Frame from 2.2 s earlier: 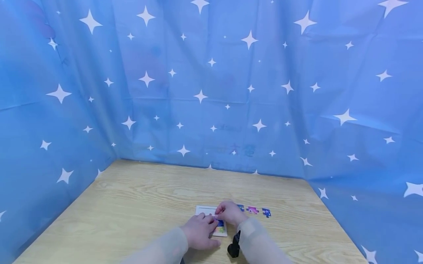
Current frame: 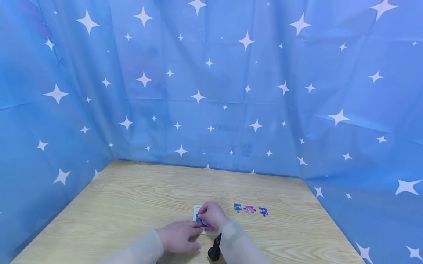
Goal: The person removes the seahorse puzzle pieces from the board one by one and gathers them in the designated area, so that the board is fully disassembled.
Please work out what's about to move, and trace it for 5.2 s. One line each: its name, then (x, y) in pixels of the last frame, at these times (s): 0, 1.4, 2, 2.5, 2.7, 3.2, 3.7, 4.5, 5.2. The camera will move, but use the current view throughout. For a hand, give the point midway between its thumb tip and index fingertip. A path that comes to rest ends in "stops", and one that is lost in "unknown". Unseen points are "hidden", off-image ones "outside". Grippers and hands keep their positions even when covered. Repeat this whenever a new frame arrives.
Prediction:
blue and white puzzle piece: (200, 219) (201, 221) (199, 219) (199, 219) (200, 219) (200, 219) (201, 216) (229, 213) (240, 219)
right hand: (204, 217) (204, 217) (205, 216) (205, 216) (205, 216) (205, 215) (206, 212) (237, 211) (248, 218)

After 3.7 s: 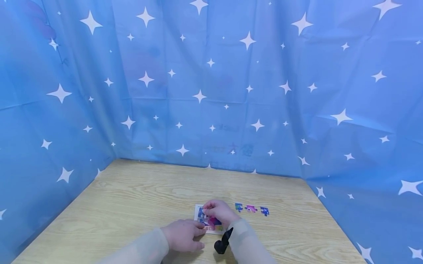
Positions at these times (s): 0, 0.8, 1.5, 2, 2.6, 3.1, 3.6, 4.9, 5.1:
blue and white puzzle piece: (202, 215) (230, 212) (241, 219) stops
right hand: (208, 211) (238, 211) (250, 218) (250, 217) (227, 213) (213, 216) stops

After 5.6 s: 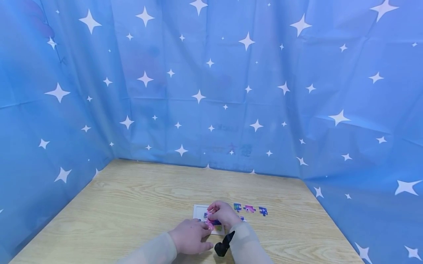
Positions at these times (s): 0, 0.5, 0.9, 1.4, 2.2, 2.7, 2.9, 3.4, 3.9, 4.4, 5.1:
pink puzzle piece: (208, 218) (209, 218) (209, 218) (209, 217) (210, 215) (221, 212) (226, 212) (243, 217) (252, 221) stops
right hand: (213, 215) (214, 214) (214, 214) (214, 213) (215, 209) (226, 207) (232, 208) (249, 212) (258, 216) (259, 218) (254, 214)

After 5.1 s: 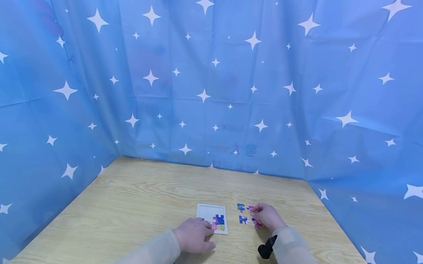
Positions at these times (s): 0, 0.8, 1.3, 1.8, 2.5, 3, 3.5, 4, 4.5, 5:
right hand: (258, 215) (224, 213) (223, 218) (223, 218) (223, 218) (223, 218) (223, 218) (224, 216) (224, 216) (231, 214)

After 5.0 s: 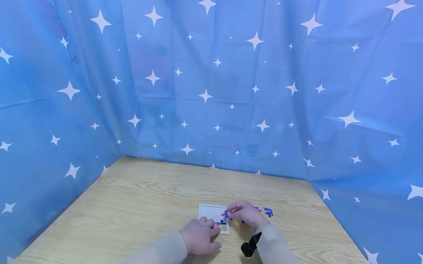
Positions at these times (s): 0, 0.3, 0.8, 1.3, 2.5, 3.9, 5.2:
dark blue puzzle piece with pink tab: (226, 216) (239, 217) (263, 221) (271, 224) hidden (272, 226) (272, 226)
left hand: (227, 239) (227, 239) (227, 239) (227, 239) (228, 240) (219, 241) (211, 241)
right hand: (233, 214) (245, 215) (269, 219) (278, 223) (252, 212) (223, 222) (213, 219)

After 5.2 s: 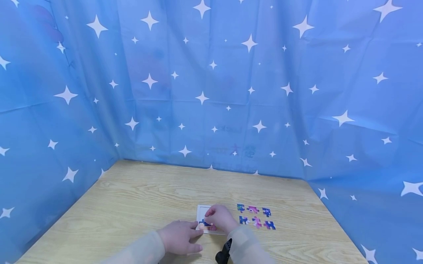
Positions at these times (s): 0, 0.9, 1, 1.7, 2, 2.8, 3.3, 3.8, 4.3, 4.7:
peach and blue corner puzzle piece: (202, 225) (201, 224) (201, 224) (201, 224) (201, 224) (202, 224) (204, 224) (205, 227) (218, 230) (237, 234)
right hand: (211, 220) (208, 224) (208, 224) (208, 223) (207, 223) (209, 220) (211, 220) (211, 224) (224, 226) (244, 230)

